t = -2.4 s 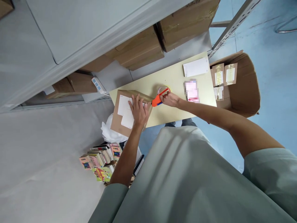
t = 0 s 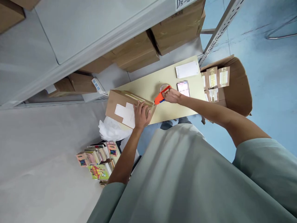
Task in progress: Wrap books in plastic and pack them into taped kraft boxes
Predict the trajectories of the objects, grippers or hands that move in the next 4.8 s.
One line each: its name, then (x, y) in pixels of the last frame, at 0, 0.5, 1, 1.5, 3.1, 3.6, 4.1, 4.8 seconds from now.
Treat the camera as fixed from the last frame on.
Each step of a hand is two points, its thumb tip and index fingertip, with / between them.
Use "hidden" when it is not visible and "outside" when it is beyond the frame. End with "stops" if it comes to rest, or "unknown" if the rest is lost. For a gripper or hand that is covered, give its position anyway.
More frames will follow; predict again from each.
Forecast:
kraft cardboard box with white labels: (129, 110) (133, 109) (130, 108) (128, 111) (137, 106) (133, 106) (139, 106) (140, 107)
orange and blue tape dispenser: (161, 95) (164, 94) (157, 96) hidden (68, 14) stops
left hand: (150, 110)/(149, 107) (154, 113)/(152, 109) (154, 113)/(153, 108) (153, 113)/(150, 104) (113, 84)/(122, 91) (93, 97)/(112, 96) (122, 110)/(123, 112) (124, 108)/(125, 114)
right hand: (166, 96)/(166, 96) (166, 99)/(166, 94) (161, 101)/(162, 99) unknown

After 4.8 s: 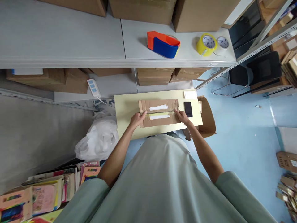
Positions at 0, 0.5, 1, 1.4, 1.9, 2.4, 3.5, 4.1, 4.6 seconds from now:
left hand: (147, 111)/(144, 118) (145, 116)/(142, 118) (147, 124)/(144, 121) (149, 128)/(142, 124) (153, 131)/(140, 128) (148, 126)/(145, 124) (166, 107)/(165, 103) unknown
right hand: (175, 108)/(178, 116) (178, 110)/(178, 116) (177, 118)/(175, 115) (184, 115)/(181, 108) (187, 110)/(185, 104) (175, 122)/(172, 113) (197, 104)/(195, 103) (194, 97)/(192, 96) (193, 98)/(190, 96)

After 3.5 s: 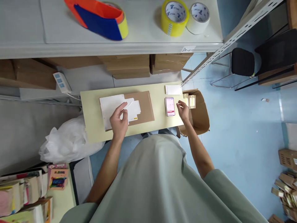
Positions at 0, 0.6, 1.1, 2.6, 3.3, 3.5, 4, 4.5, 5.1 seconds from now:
white adhesive label: (173, 90) (171, 90) (171, 90) (170, 89) (174, 87) (179, 85) (184, 87) (185, 90) (189, 90)
right hand: (177, 103)/(177, 100) (179, 92)/(178, 92) (178, 94)/(176, 91) (177, 88)/(176, 91) (171, 89)/(173, 82) (178, 85)/(178, 83) (188, 86)/(188, 92) (189, 90)/(189, 95) (193, 97)/(187, 93)

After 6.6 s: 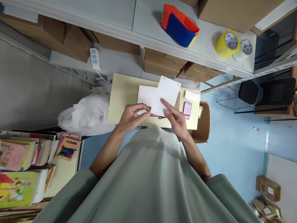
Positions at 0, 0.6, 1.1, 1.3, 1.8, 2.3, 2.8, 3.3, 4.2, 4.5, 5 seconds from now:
white adhesive label: (166, 97) (140, 103) (134, 104) (134, 103) (134, 106) (129, 98) (149, 98) (168, 98) (192, 98) (191, 101) (187, 106)
label backing paper: hidden hidden hidden hidden (128, 102) (99, 90) hidden hidden hidden hidden hidden
left hand: (153, 113)/(150, 115) (135, 113)/(135, 114) (132, 115)/(134, 116) (131, 113)/(133, 115) (127, 109)/(129, 110) (87, 90)/(85, 90) (85, 71)/(67, 63) (169, 111)/(175, 102) (192, 113)/(195, 114) (186, 110)/(188, 109) (177, 106)/(173, 103)
right hand: (166, 110)/(159, 98) (145, 112)/(146, 104) (135, 115)/(133, 114) (136, 113)/(133, 114) (138, 109)/(136, 110) (144, 105)/(144, 108) (153, 101)/(154, 104) (172, 101)/(172, 104) (195, 103)/(195, 104) (197, 106)/(198, 108) (195, 109)/(194, 110)

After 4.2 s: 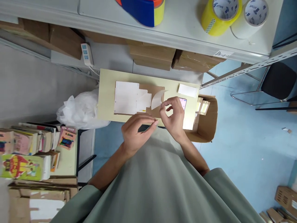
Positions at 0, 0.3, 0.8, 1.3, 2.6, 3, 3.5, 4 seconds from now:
white adhesive label: (158, 99) (157, 104) (154, 110) (142, 108) (141, 101) stops
left hand: (155, 120)/(156, 121) (153, 113)/(154, 114) (141, 109)/(137, 105) (128, 107)/(124, 105) (130, 99)/(128, 96) (131, 98)/(128, 96) (133, 98)/(129, 96) (133, 98)/(130, 96)
right hand: (163, 105)/(163, 107) (163, 111)/(163, 114) (161, 114)/(162, 115) (159, 109)/(160, 112) (154, 104)/(153, 106) (154, 104)/(153, 106) (152, 104)/(153, 106) (145, 103)/(147, 104)

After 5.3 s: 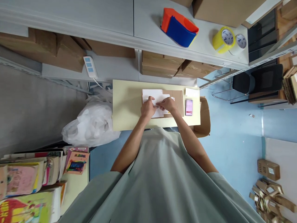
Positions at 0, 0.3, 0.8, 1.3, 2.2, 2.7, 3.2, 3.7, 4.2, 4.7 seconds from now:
kraft cardboard box with white labels: (162, 103) (162, 103) (162, 104) (162, 111) (185, 142) (205, 151) (214, 139) (207, 128) (203, 120) (205, 122)
white adhesive label: (163, 102) (162, 102) (166, 103) (166, 111) (189, 138) hidden hidden hidden hidden hidden
right hand: (157, 103)/(162, 108) (155, 99)/(160, 104) (177, 107)/(179, 113) (183, 114)/(179, 114) (210, 141)/(200, 136) (228, 150)/(216, 145) (231, 141)/(223, 141) (216, 136)/(212, 136) (209, 129)/(205, 129) (219, 130)/(217, 130)

